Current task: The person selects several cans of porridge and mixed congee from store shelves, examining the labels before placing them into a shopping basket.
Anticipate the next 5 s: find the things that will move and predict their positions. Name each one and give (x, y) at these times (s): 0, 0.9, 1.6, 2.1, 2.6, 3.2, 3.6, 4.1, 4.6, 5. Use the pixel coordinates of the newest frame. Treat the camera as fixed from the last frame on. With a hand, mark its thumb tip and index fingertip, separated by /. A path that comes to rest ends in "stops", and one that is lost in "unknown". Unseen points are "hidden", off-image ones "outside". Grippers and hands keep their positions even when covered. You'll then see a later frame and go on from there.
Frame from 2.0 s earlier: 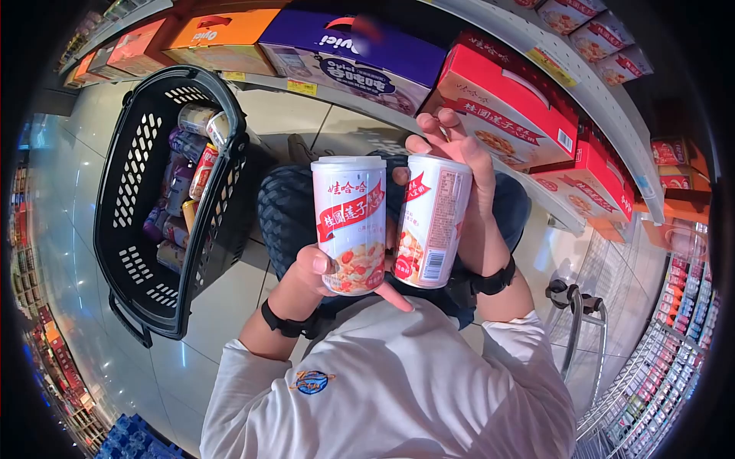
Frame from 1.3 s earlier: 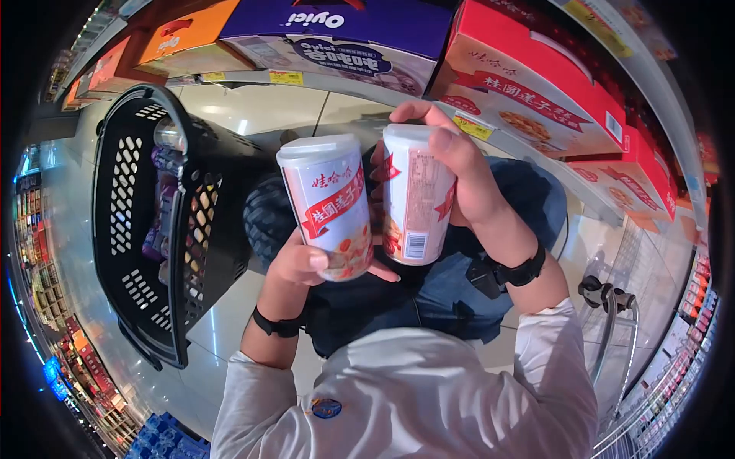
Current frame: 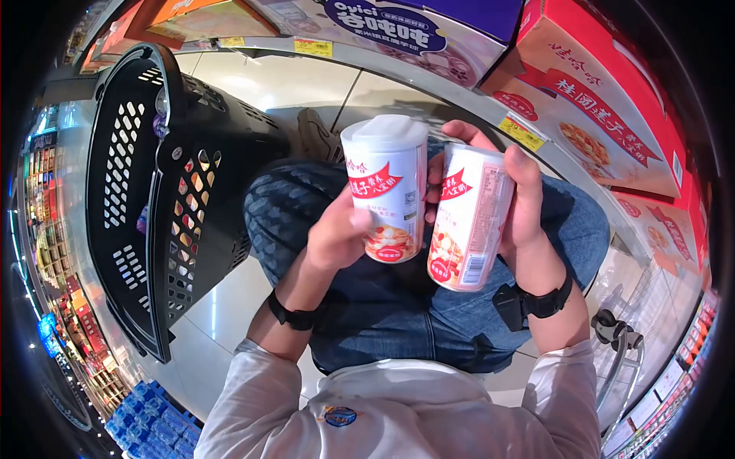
white and red congee can: (387, 190) (389, 196) (392, 197) (392, 196) (392, 196) (392, 197) (391, 198) (393, 202) (396, 203) (375, 207)
white and red congee can: (469, 218) (477, 200) (473, 202) (472, 204) (472, 204) (470, 205) (469, 205) (469, 205) (467, 204) (454, 198)
left hand: (357, 213)/(413, 170) (394, 250)/(405, 153) (397, 255)/(411, 162) unknown
right hand: (520, 141)/(441, 134) (532, 120)/(453, 121) (526, 125)/(451, 122) (520, 126)/(449, 124) (517, 128)/(449, 125) unknown

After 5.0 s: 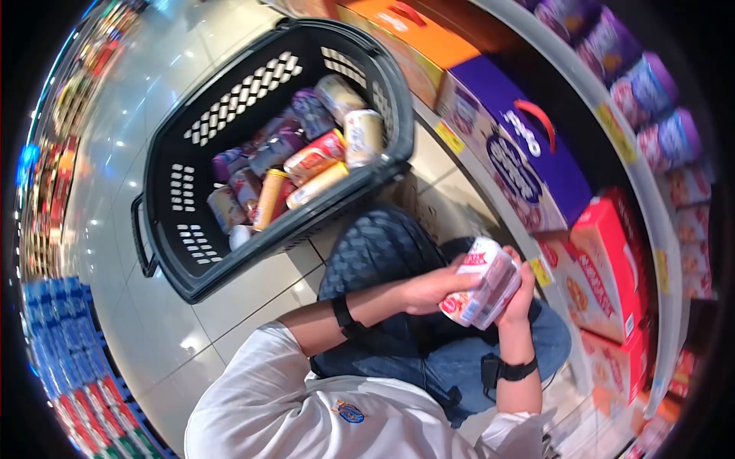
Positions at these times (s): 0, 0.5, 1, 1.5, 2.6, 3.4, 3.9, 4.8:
white and red congee can: (471, 281) (401, 318) (163, 259) (260, 106) (259, 129) stops
white and red congee can: (497, 294) (456, 322) (481, 274) (495, 256) (485, 305) (392, 137) (305, 103) (303, 114)
left hand: (477, 275)/(491, 263) (396, 345)/(431, 281) (163, 266)/(186, 214) (264, 126)/(257, 94) (426, 370)/(501, 316) (363, 211)/(407, 47) (304, 128)/(303, 67) (318, 199)/(315, 139)
right hand: (529, 261)/(506, 249) (456, 337)/(457, 261) (504, 268)/(478, 235) (518, 246)/(494, 221) (523, 318)/(472, 262) (522, 294)/(479, 255) (525, 277)/(495, 248) (517, 283)/(500, 265)

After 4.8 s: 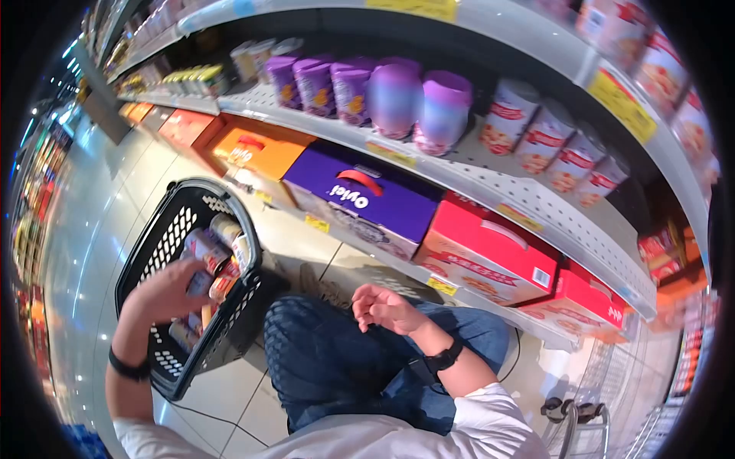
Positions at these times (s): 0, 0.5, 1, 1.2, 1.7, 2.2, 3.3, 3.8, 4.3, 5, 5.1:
left hand: (212, 306)/(203, 272) (238, 367)/(230, 311) (238, 361)/(212, 316) (223, 346)/(200, 319) stops
right hand: (373, 309)/(357, 303) (411, 294)/(389, 306) (480, 314)/(466, 327) (463, 333)/(450, 343) (440, 347)/(439, 337) (444, 349)/(446, 338) unknown

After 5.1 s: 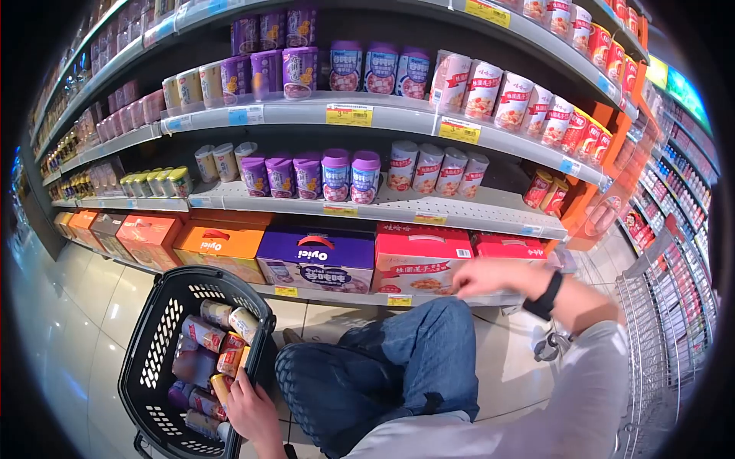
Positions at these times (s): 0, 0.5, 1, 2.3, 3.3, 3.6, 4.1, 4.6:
purple porridge can: (301, 28) (301, 28) (301, 28) (303, 25) (184, 278) (224, 391) (230, 389) (235, 381)
left hand: (257, 390)/(237, 371) (257, 389)/(238, 370) (256, 390)/(237, 370) (252, 387)/(234, 369) (273, 378)/(213, 361) (273, 383)/(216, 356) (259, 391)/(221, 377) (264, 388)/(223, 368)
right hand: (460, 293)/(457, 284) (479, 323)/(487, 327) (495, 184)/(486, 175) (292, 27)/(318, 14) (215, 304)/(162, 242) (249, 414)/(190, 372) (227, 45)/(238, 32) (269, 34)/(294, 29)

